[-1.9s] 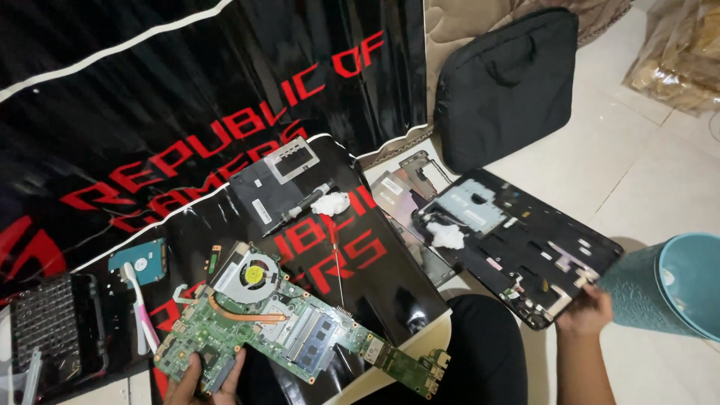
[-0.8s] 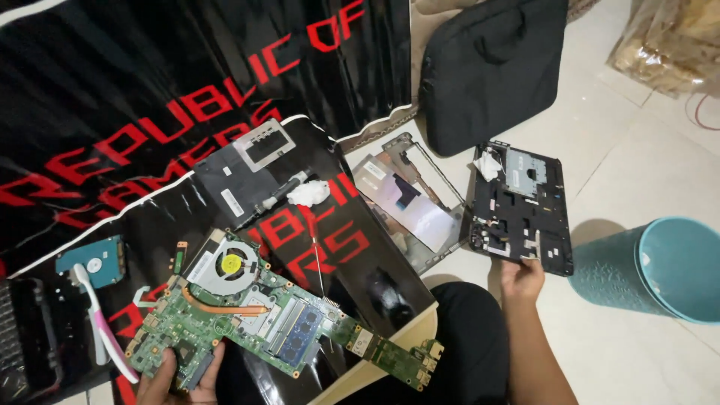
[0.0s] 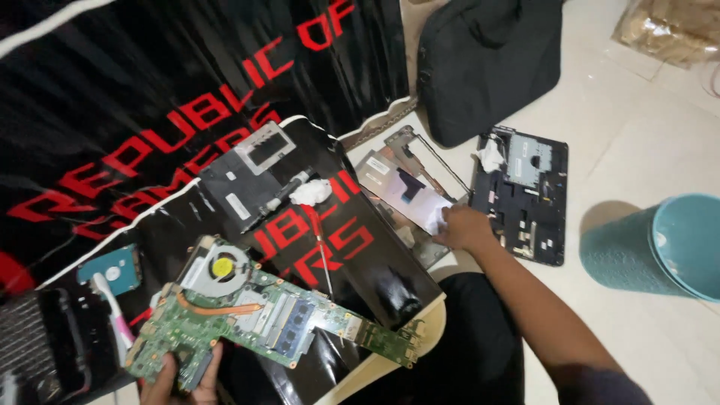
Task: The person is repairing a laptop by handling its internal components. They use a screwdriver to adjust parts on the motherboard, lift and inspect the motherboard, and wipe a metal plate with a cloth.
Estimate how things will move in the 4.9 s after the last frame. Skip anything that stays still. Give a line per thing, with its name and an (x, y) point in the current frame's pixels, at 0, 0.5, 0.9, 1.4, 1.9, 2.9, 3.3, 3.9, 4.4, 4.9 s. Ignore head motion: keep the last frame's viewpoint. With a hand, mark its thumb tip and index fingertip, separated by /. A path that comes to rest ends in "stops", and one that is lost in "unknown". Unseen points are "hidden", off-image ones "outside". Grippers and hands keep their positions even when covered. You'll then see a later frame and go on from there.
green laptop motherboard with fan: (253, 315) (305, 240) (382, 197) (314, 188) (204, 118) (167, 196) (367, 201) (494, 197) (492, 181) (450, 197)
laptop keyboard with silver metal back: (403, 192) (405, 191) (506, 189) (396, 244) (338, 298) (245, 384) stops
left hand: (184, 362)/(160, 345) (213, 257)/(209, 245) (313, 178)/(297, 168) (320, 188)/(312, 174) (64, 144)/(69, 128) outside (268, 227)/(254, 222) (417, 194)/(386, 195) (426, 226)/(409, 216) outside/(283, 363)
right hand: (432, 240)/(448, 221) (450, 219)/(456, 210) (553, 219)/(551, 217) (497, 315)/(490, 311) unknown

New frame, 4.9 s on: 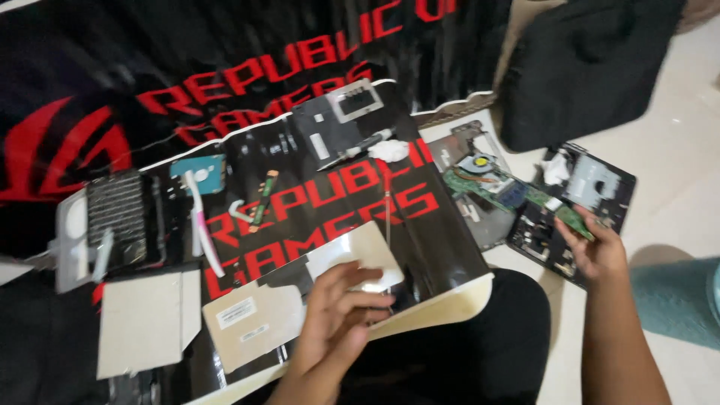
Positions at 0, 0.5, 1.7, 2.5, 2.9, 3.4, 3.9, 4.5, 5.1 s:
laptop keyboard with silver metal back: (298, 295) (309, 285) (344, 270) (343, 260) stops
red-handled screwdriver: (387, 200) (387, 200) (426, 162) (442, 346) (447, 336) (383, 222) (321, 192) (311, 197) (311, 197)
crumpled white wiping cloth: (389, 150) (389, 150) (389, 150) (389, 150) (389, 150) (389, 150) (389, 150) (425, 133) (406, 216)
left hand: (363, 319)/(364, 265) (263, 364)/(231, 298) (296, 336)/(264, 269) (228, 263)/(237, 247) (225, 236)/(227, 232) (256, 244)/(264, 218) (264, 266)/(251, 233) (257, 243)/(270, 214) (294, 290)/(255, 244)
right hand: (588, 219)/(580, 211) (575, 227)/(573, 226) (431, 175)/(429, 176) (434, 357)/(427, 317) (440, 349)/(439, 313) (384, 237)/(371, 217) (302, 204)/(290, 196) (432, 155)/(417, 148) (417, 230)/(401, 223)

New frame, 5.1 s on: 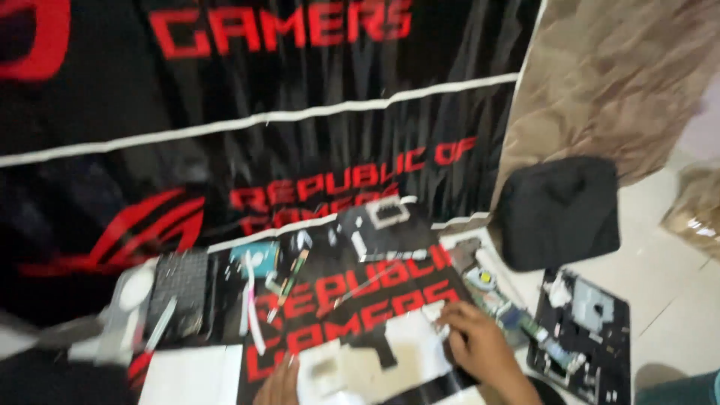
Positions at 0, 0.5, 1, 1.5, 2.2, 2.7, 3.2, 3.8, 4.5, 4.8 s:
laptop keyboard with silver metal back: (382, 362) (374, 368) (380, 376) (381, 379) (380, 373) (377, 376) stops
crumpled white wiping cloth: (436, 318) (433, 325) (416, 363) (388, 357) (389, 371) (347, 375) outside (302, 361) (318, 372) (441, 319)
left hand: (337, 386)/(302, 334) outside/(284, 371) outside/(281, 374) outside/(279, 377) outside/(281, 370) outside/(275, 380) outside/(268, 376) outside/(266, 374) outside/(266, 373) outside/(279, 368)
right hand: (450, 332)/(434, 324) (435, 341)/(419, 331) (415, 378)/(412, 368) (384, 379)/(379, 370) (388, 385)/(380, 375) (349, 395)/(336, 381) outside (312, 371)/(303, 372) (323, 380)/(313, 378) (444, 333)/(435, 324)

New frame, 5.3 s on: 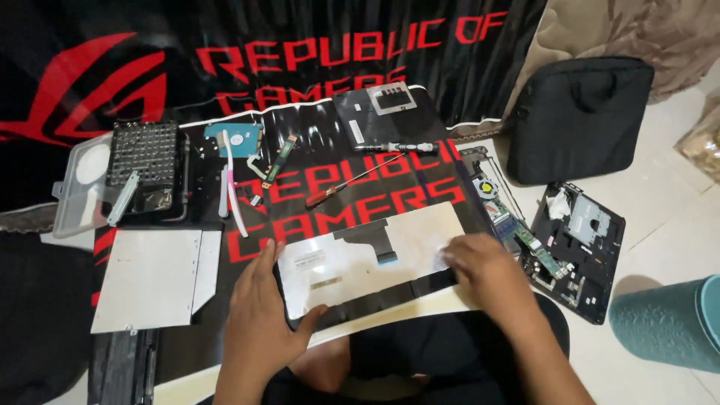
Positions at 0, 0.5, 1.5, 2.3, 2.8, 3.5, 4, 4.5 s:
crumpled white wiping cloth: (449, 254) (453, 262) (456, 265) (438, 272) (455, 253) (438, 261) (445, 258) (436, 240)
left hand: (324, 303)/(275, 243) (325, 307)/(278, 245) (322, 309)/(277, 245) (325, 309)/(275, 244) (322, 311)/(272, 245) (325, 310)/(268, 243) (324, 309)/(279, 259) (325, 309)/(288, 315)
right hand: (452, 264)/(441, 252) (459, 277)/(446, 264) (457, 276)/(450, 262) (439, 274)/(438, 267) (458, 262)/(452, 262) (444, 264)/(438, 262) (444, 263)/(443, 258) (436, 248)/(432, 241)

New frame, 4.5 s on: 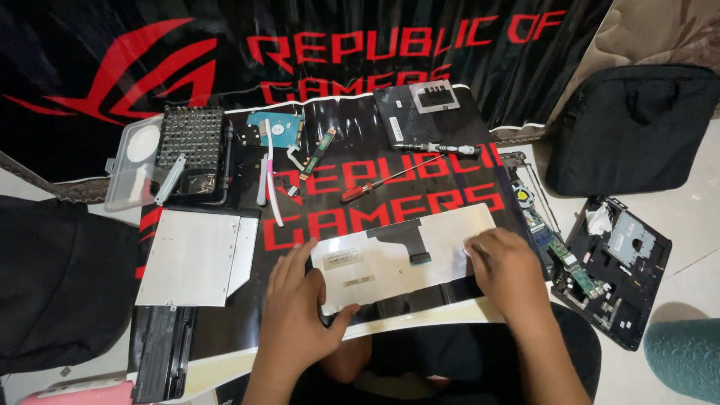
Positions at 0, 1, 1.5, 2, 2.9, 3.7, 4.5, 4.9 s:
crumpled white wiping cloth: (470, 246) (448, 220) (448, 240) (421, 278) (382, 290) (360, 269) (479, 241) (459, 219)
left hand: (354, 305)/(319, 306) (354, 305)/(319, 303) (354, 305)/(319, 303) (354, 306)/(318, 305) (353, 307)/(321, 304) (354, 306)/(319, 290) (355, 305)/(315, 239) (357, 302)/(320, 238)
right hand: (470, 254)/(466, 247) (447, 222)/(446, 217) (453, 246)/(447, 236) (431, 296)/(416, 276) (393, 309)/(381, 287) (366, 277)/(367, 272) (481, 254)/(472, 240) (459, 226)/(454, 215)

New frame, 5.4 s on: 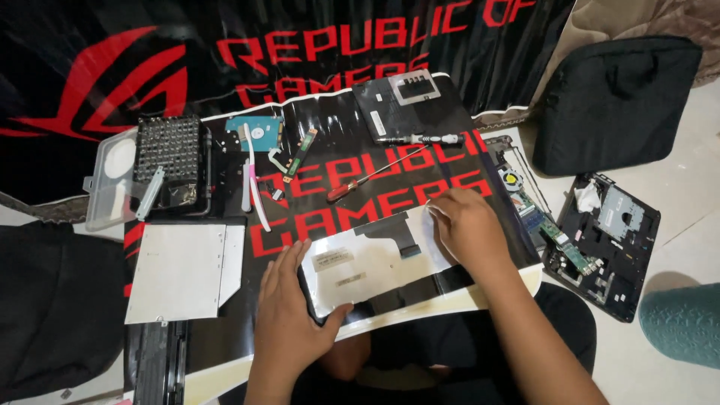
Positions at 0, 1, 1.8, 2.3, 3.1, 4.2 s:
crumpled white wiping cloth: (433, 209) (315, 253) (320, 288) (400, 249) (464, 233) (458, 262)
left hand: (348, 305)/(303, 245) (347, 310)/(275, 248) (336, 308)/(281, 245) (348, 309)/(272, 245) (349, 307)/(285, 244) (347, 311)/(292, 247)
right hand: (434, 215)/(429, 206) (321, 247)/(317, 252) (339, 296)/(333, 304) (416, 258)/(400, 251) (470, 234)/(464, 230) (466, 269)/(457, 257)

